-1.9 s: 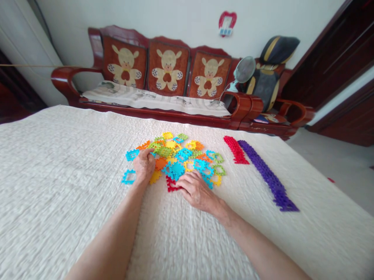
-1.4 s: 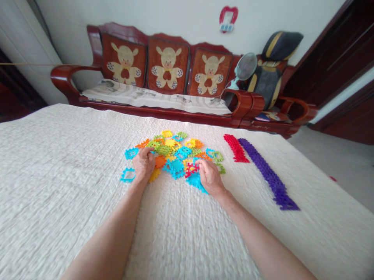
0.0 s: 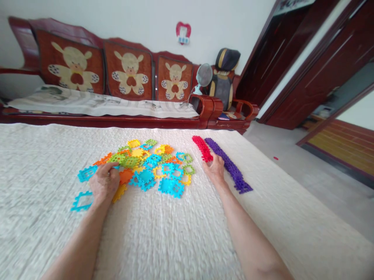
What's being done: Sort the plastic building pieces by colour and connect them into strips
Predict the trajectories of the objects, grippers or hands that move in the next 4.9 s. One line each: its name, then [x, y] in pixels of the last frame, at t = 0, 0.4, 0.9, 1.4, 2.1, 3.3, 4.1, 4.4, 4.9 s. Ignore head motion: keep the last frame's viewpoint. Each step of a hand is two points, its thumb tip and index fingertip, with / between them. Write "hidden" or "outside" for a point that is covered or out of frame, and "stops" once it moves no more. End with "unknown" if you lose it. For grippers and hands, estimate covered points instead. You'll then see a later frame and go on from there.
blue perforated square piece: [152, 161] [152, 161] [152, 161] [152, 161] [152, 161] [152, 161] [155, 155] [179, 144] [178, 146]
right hand: [205, 161]/[210, 154] [204, 162]/[208, 154] [204, 163]/[207, 155] [204, 163]/[207, 154] [197, 163]/[193, 157] [171, 150]/[171, 145] [156, 159]/[153, 150] [177, 148]/[177, 142] [166, 153]/[163, 149]

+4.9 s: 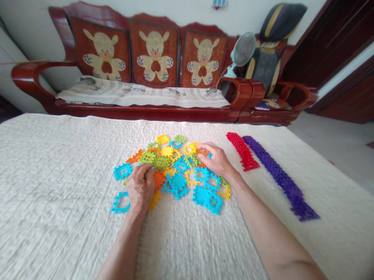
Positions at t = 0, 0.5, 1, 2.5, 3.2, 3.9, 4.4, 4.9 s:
solid blue square piece: [178, 184] [178, 175] [218, 142] [216, 135] stops
blue cut-out square piece: [123, 172] [123, 172] [123, 172] [123, 172] [123, 172] [153, 175] [166, 181] [170, 180]
solid orange square piece: [158, 180] [158, 180] [158, 180] [158, 180] [158, 180] [169, 183] [182, 200] [182, 200]
left hand: [147, 171]/[152, 166] [147, 171]/[152, 166] [147, 170]/[151, 166] [148, 170]/[152, 167] [145, 170]/[152, 165] [140, 168]/[143, 162] [107, 171]/[106, 164] [119, 170]/[122, 163]
right hand: [200, 156]/[195, 150] [181, 177]/[171, 176] [223, 139]/[218, 133] [216, 138]/[217, 134] [184, 159]/[182, 159] [188, 153]/[185, 155] [171, 182]/[163, 175] [172, 184]/[162, 169]

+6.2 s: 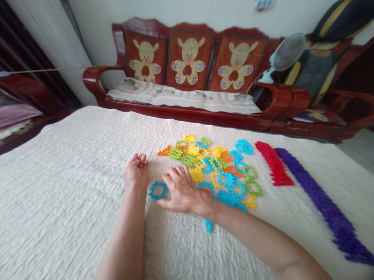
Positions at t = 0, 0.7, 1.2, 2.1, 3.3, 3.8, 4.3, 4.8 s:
blue square frame piece: [158, 191] [246, 148] [250, 150] hidden hidden hidden hidden hidden
blue window square piece: [237, 210] [237, 210] [238, 212] [242, 153] [243, 154] [243, 154] [243, 154] hidden
blue triangle piece: [209, 226] [209, 226] [209, 226] [209, 226] [209, 226] [211, 221] [226, 169] [236, 156]
left hand: [141, 163]/[136, 156] [160, 162]/[162, 156] [160, 161]/[162, 156] [160, 161]/[163, 156] [161, 160]/[164, 156] [161, 161]/[163, 156] [161, 161]/[163, 157] [159, 162]/[159, 157]
right hand: [157, 201]/[164, 186] [244, 154]/[250, 147] [225, 190]/[220, 180] [239, 160]/[237, 149] [207, 194]/[203, 186] [211, 220]/[207, 213] [227, 167]/[225, 159] [253, 150]/[251, 143]

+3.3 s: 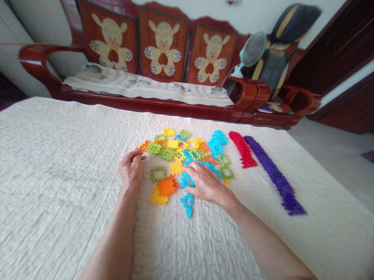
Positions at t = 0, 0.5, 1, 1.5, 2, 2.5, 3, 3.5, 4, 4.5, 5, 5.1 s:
blue triangle piece: [188, 205] [192, 208] [204, 158] [214, 145] [208, 148] hidden hidden hidden hidden hidden hidden hidden
left hand: [139, 157]/[142, 152] [139, 157]/[142, 152] [139, 157]/[142, 152] [137, 159]/[137, 153] [140, 139]/[140, 134] [147, 141]/[149, 139] stops
right hand: [188, 184]/[184, 177] [192, 206]/[188, 201] [205, 156]/[203, 149] [227, 139]/[226, 133] [222, 141]/[222, 136] [217, 142]/[213, 140] [211, 152]/[209, 147] [207, 151]/[204, 149] [217, 140]/[215, 139] [222, 144]/[220, 140] [214, 139]/[219, 135] [215, 139]/[219, 136]

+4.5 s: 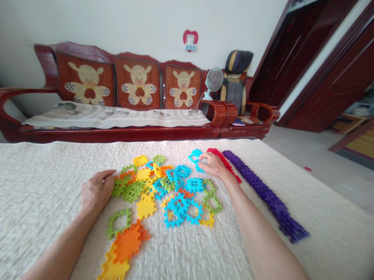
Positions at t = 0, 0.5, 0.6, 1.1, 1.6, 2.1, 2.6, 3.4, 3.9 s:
right hand: [200, 163]/[198, 160] [192, 159]/[196, 155] [192, 160]/[197, 155] [194, 169]/[204, 160] [198, 155]/[201, 148] [195, 156]/[197, 148] [196, 153]/[200, 148] [189, 163]/[186, 157] [194, 168]/[187, 164]

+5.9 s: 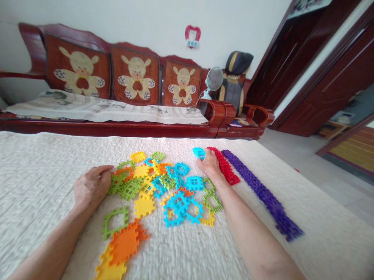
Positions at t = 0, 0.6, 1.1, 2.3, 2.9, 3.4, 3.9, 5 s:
right hand: [201, 159]/[204, 151] [200, 159]/[204, 151] [184, 176]/[183, 166] [198, 175]/[192, 169] [197, 174]/[193, 166] [202, 155]/[204, 146] [200, 155]/[205, 149] [202, 150]/[206, 146]

